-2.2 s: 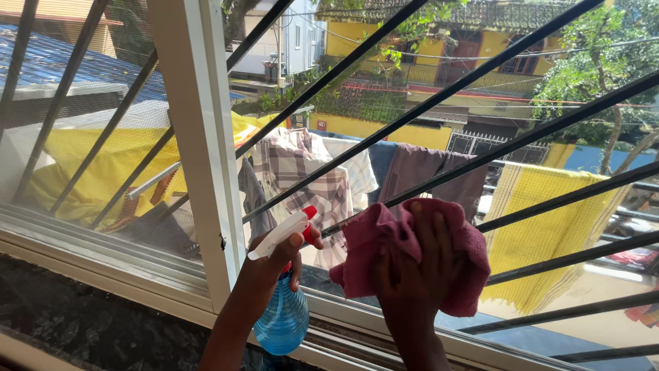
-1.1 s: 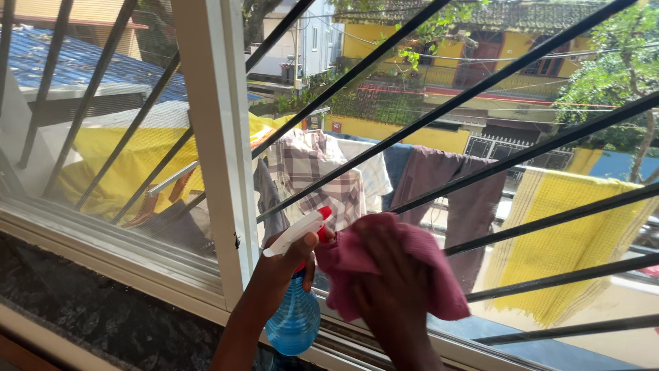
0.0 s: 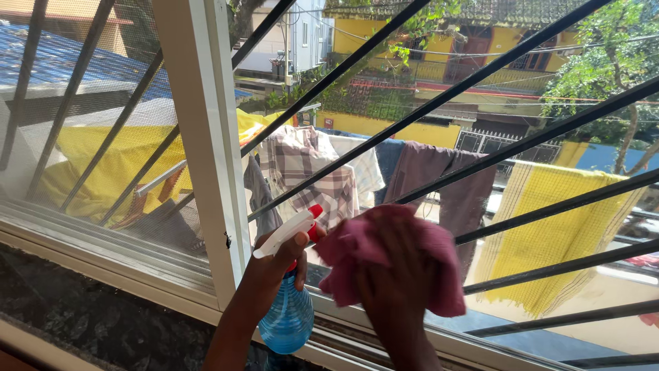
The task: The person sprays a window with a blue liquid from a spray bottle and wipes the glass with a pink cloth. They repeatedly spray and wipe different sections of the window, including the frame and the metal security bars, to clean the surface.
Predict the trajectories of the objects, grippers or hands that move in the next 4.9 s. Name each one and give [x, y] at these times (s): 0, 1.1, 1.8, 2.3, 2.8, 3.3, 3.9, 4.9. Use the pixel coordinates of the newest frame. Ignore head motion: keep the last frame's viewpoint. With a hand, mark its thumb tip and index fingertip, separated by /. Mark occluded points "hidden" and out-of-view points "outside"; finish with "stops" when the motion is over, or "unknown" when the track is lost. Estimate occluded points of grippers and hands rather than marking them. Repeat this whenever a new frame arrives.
pink cloth: [392, 258] [378, 262] [410, 252] [413, 256] [397, 253] [400, 252] [420, 253] [416, 251]
right hand: [363, 262]/[366, 242] [341, 281]/[339, 257] [380, 253]/[384, 242] [388, 255]/[392, 237] [369, 257]/[372, 237] [373, 256]/[374, 237] [388, 251]/[392, 236] [384, 250]/[388, 230]

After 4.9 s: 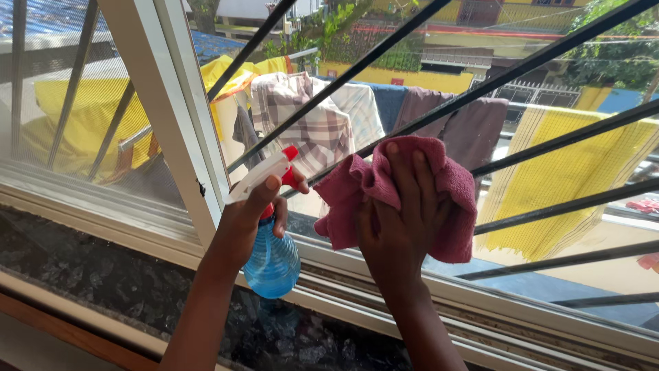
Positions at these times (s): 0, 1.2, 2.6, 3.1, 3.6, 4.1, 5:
pink cloth: [399, 197] [381, 199] [368, 204] [361, 209] [369, 206] [361, 209] [357, 216]
right hand: [366, 198]/[370, 176] [348, 206]/[355, 180] [338, 219]/[339, 210] [329, 222]/[332, 209] [340, 216]/[342, 198] [332, 219]/[330, 207] [329, 229]/[332, 222]

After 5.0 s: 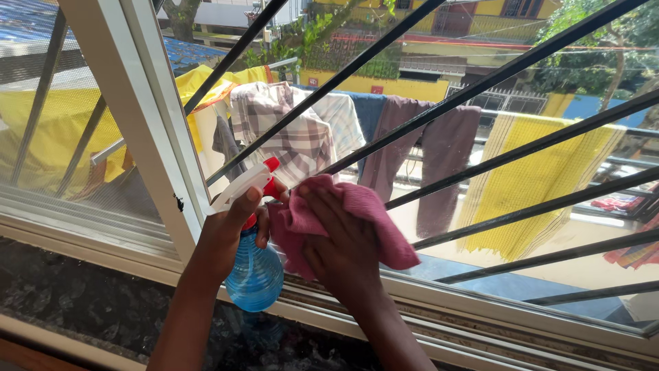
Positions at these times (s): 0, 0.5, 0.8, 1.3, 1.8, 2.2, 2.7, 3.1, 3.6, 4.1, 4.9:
blue spray bottle with white and red nozzle: [253, 254] [250, 255] [247, 254] [242, 254] stops
pink cloth: [340, 225] [349, 221] [379, 213] [372, 215] [361, 217] [364, 215] [359, 217] [362, 217] [358, 218] [381, 217] [350, 218]
left hand: [251, 187]/[284, 199] [249, 188]/[281, 194] [247, 190]/[278, 185] [243, 190]/[273, 177] [241, 191]/[274, 178] [239, 190]/[275, 194] [243, 195]/[276, 193] stops
right hand: [312, 239]/[315, 231] [317, 233]/[320, 226] [350, 211]/[354, 190] [342, 214]/[343, 193] [328, 221]/[327, 208] [335, 215]/[335, 195] [329, 216]/[329, 197] [329, 217]/[331, 200] [327, 218]/[327, 204] [350, 210]/[354, 198] [318, 226]/[318, 202]

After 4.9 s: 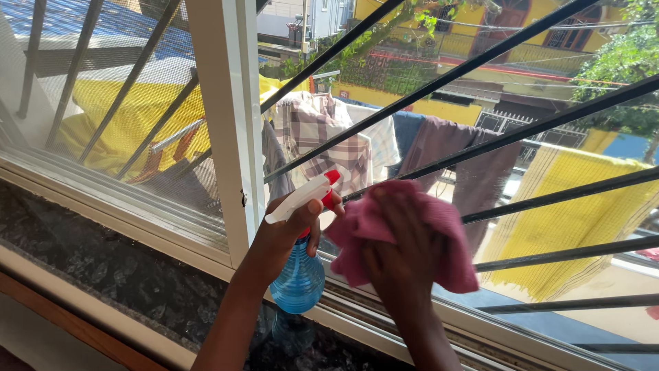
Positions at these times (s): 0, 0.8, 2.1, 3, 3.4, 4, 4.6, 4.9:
pink cloth: [402, 235] [398, 239] [411, 237] [423, 236] [422, 234] [422, 239] [386, 242] [423, 233]
left hand: [314, 200]/[339, 203] [313, 200]/[336, 195] [315, 197]/[337, 187] [316, 198]/[338, 200] [315, 198]/[338, 197] [315, 198]/[336, 187] [317, 196]/[338, 202] [317, 196]/[339, 195]
right hand: [368, 238]/[373, 216] [364, 242]/[363, 220] [378, 236]/[384, 213] [393, 231]/[397, 209] [389, 231]/[397, 210] [391, 237]/[397, 224] [357, 251]/[357, 233] [395, 227]/[404, 209]

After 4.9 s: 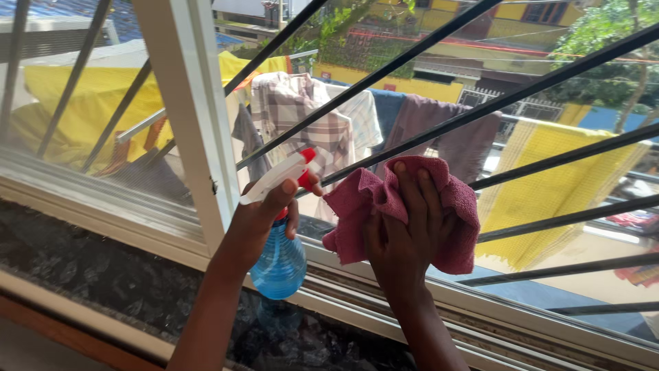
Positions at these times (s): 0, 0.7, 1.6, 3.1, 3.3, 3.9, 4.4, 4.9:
blue spray bottle with white and red nozzle: [277, 242] [266, 247] [269, 258] [316, 90] [304, 70] [280, 65] [265, 110] [283, 187]
pink cloth: [404, 212] [383, 222] [482, 177] outside outside [499, 1] [431, 91] [430, 175]
left hand: [290, 178]/[316, 177] [282, 187]/[307, 170] [301, 195]/[314, 193] outside outside outside outside/[311, 32] [304, 98]/[329, 96]
right hand: [375, 208]/[383, 189] [351, 221]/[353, 201] [440, 168]/[464, 134] outside outside [444, 18]/outside [384, 108]/[384, 22] [390, 180]/[399, 131]

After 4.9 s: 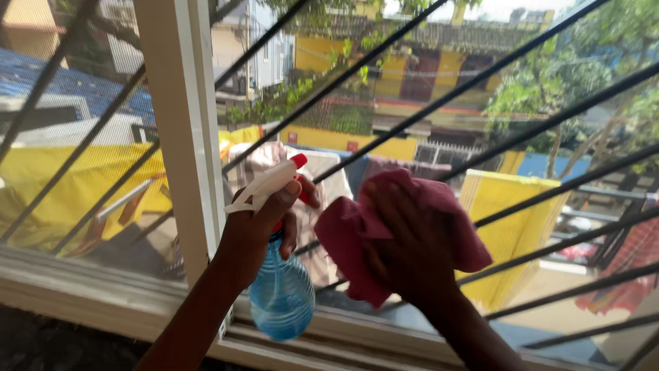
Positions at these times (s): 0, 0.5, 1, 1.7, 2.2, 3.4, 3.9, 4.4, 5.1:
blue spray bottle with white and red nozzle: [277, 256] [295, 288] [307, 298] [307, 296] [306, 298] [300, 301] stops
pink cloth: [399, 233] [408, 266] [392, 271] [448, 270] [410, 270] [401, 267] [394, 269] [395, 270] [435, 266]
left hand: [293, 182]/[311, 175] [309, 227]/[322, 233] [333, 247]/[340, 244] [325, 245]/[336, 245] [327, 242]/[335, 233] [325, 247]/[329, 241] [323, 247]/[332, 242] stops
right hand: [367, 238]/[370, 198] [383, 267]/[393, 266] [361, 269]/[372, 249] [426, 266]/[453, 246] [383, 272]/[398, 242] [378, 268]/[381, 252] [369, 272]/[373, 255] [372, 271]/[375, 274] [408, 265]/[417, 239]

